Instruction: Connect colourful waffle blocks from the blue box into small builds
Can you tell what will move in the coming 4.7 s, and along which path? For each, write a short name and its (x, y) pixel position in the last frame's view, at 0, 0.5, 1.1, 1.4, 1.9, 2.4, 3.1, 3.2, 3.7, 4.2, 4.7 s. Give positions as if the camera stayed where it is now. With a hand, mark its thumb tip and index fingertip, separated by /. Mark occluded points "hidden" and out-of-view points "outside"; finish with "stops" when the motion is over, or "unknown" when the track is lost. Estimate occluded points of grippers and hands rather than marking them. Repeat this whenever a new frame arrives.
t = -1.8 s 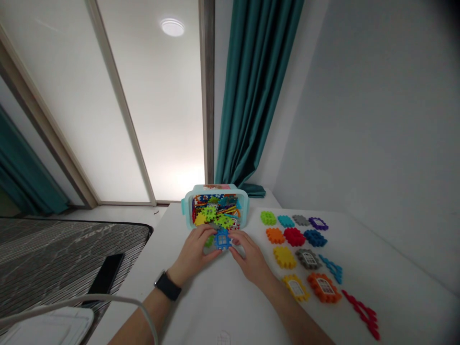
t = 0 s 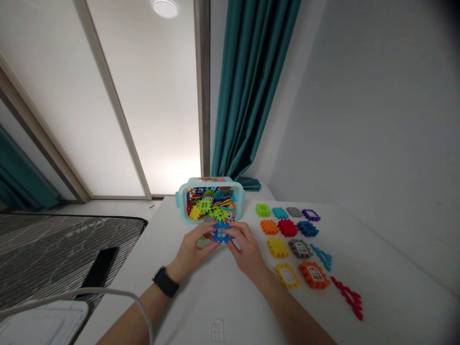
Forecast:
blue square waffle block: (221, 233) (222, 233) (223, 233) (221, 233) (220, 232) (219, 235) (243, 232) (256, 233) (310, 227) stops
left hand: (218, 244)/(217, 233) (216, 231)/(217, 235) (216, 233)/(217, 231) (213, 231)/(215, 230) (209, 230)/(213, 231) (216, 245)/(215, 226) (241, 245)/(239, 229) (254, 244)/(251, 229) (305, 232)/(303, 223) (309, 226)/(306, 219) (309, 228)/(305, 222)
right hand: (231, 240)/(223, 233) (227, 230)/(226, 241) (230, 229)/(226, 235) (226, 234)/(224, 233) (224, 243)/(221, 237) (223, 245)/(221, 227) (249, 243)/(244, 231) (263, 243)/(258, 230) (320, 236)/(313, 223) (320, 230)/(314, 222) (323, 232)/(314, 222)

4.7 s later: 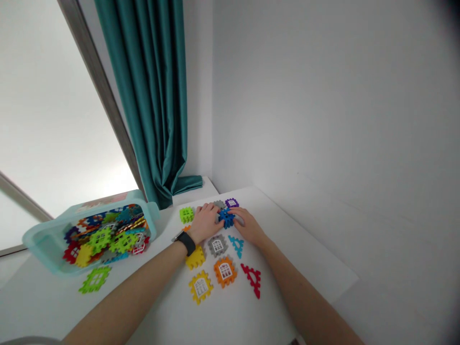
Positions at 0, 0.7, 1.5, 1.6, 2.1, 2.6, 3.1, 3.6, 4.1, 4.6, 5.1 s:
light blue triangular waffle block: (119, 257) (119, 257) (119, 257) (119, 257) (119, 257) (119, 257) (119, 257) (119, 257) (119, 257) (99, 280) (67, 302)
left hand: (223, 221)/(221, 216) (223, 224)/(219, 219) (215, 221)/(215, 216) (212, 221)/(213, 216) (168, 233)/(170, 235) (84, 265)/(92, 264) (70, 280)/(82, 271) (92, 290)/(106, 275) (87, 292)/(104, 271) (83, 295)/(101, 275) (89, 292)/(103, 275)
right hand: (235, 220)/(227, 214) (235, 223)/(227, 217) (238, 222)/(230, 212) (235, 220)/(227, 212) (186, 236)/(173, 229) (124, 272)/(110, 265) (122, 288)/(104, 283) (124, 286)/(106, 283) (124, 286)/(106, 282) (128, 285)/(112, 281) (121, 288)/(105, 280)

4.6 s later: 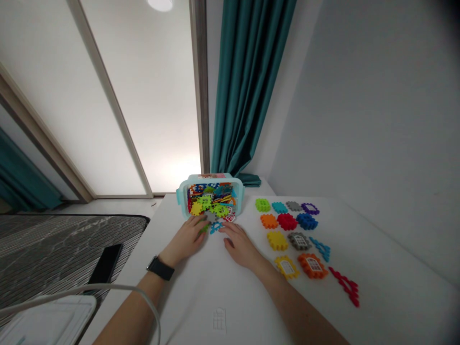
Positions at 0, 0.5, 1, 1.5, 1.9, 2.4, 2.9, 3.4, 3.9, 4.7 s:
solid grey square waffle block: (211, 218) (210, 219) (211, 221) (211, 226) (218, 231) (222, 223) (218, 223) stops
left hand: (204, 233)/(213, 226) (206, 233)/(212, 226) (204, 223)/(207, 220) (207, 223)/(205, 215) (212, 226)/(213, 220) (217, 237)/(216, 220) stops
right hand: (228, 240)/(218, 232) (222, 240)/(213, 231) (222, 242)/(212, 233) (224, 237)/(216, 229) (224, 230)/(223, 225) (228, 224)/(232, 225) (227, 230)/(228, 222) (229, 233)/(223, 220) (227, 237)/(223, 217) (226, 235)/(223, 218)

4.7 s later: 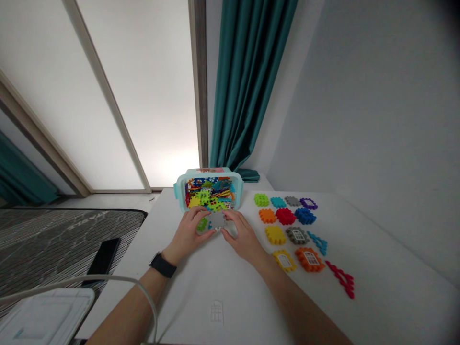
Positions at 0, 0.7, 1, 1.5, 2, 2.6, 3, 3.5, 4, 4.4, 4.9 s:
solid grey square waffle block: (217, 220) (218, 224) (220, 222) (217, 222) (217, 222) (222, 224) (220, 225) (218, 224) (218, 221) (222, 221) (269, 224)
left hand: (214, 230)/(212, 215) (208, 225)/(210, 223) (213, 230)/(213, 218) (214, 231)/(212, 216) (214, 231)/(212, 216) (214, 231)/(218, 217) (214, 225)/(213, 227) (216, 229)/(215, 220) (215, 231)/(212, 217) (221, 231)/(217, 218) (267, 236)/(264, 221)
right hand: (224, 230)/(221, 213) (222, 226)/(222, 216) (223, 224)/(222, 210) (224, 228)/(220, 211) (225, 232)/(218, 211) (226, 228)/(219, 215) (224, 224)/(226, 220) (221, 228)/(223, 227) (225, 224)/(227, 218) (232, 232)/(225, 221) (282, 236)/(277, 229)

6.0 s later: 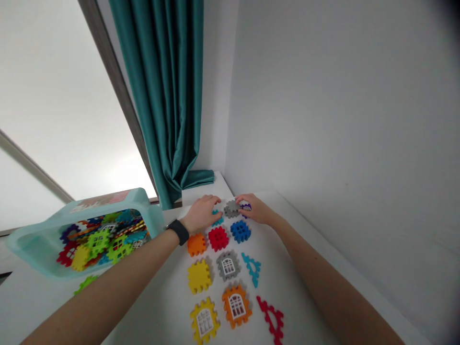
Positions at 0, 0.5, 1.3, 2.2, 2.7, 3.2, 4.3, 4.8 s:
left hand: (220, 213)/(221, 206) (229, 220)/(225, 209) (231, 219)/(224, 210) (232, 219)/(224, 210) (232, 219)/(224, 210) (231, 220)/(224, 211) (229, 215)/(225, 205) (215, 210)/(218, 206)
right hand: (241, 211)/(236, 206) (240, 214)/(234, 207) (239, 216)/(235, 212) (237, 217)/(233, 211) (237, 217)/(232, 211) (241, 216)/(234, 209) (241, 213)/(232, 203) (233, 213)/(224, 206)

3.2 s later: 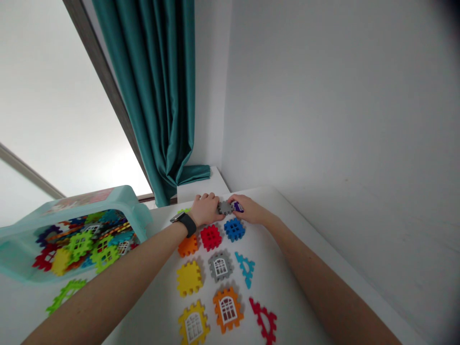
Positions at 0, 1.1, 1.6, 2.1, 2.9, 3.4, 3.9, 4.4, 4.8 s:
lime green square waffle block: (105, 254) (105, 254) (105, 254) (105, 254) (105, 254) (103, 257) (100, 271) (91, 280) (90, 280)
lime green square waffle block: (80, 244) (80, 244) (80, 244) (80, 244) (80, 244) (81, 242) (90, 251) (96, 253) (97, 254)
red waffle block with white window: (124, 259) (124, 259) (124, 259) (124, 259) (124, 259) (119, 262) (115, 264) (110, 266) (99, 275)
left hand: (225, 217)/(218, 208) (223, 213)/(219, 202) (207, 208)/(211, 204) (155, 224)/(163, 222) (56, 290)/(70, 280) (62, 289)/(69, 260) (68, 300)/(80, 279) (82, 304)/(86, 274) (80, 302)/(85, 278)
right hand: (236, 213)/(228, 206) (236, 209)/(227, 200) (227, 210)/(217, 204) (189, 229)/(177, 221) (117, 262)/(104, 256) (107, 272)/(97, 254) (115, 271)/(92, 264) (117, 264)/(101, 253) (101, 267)/(95, 261)

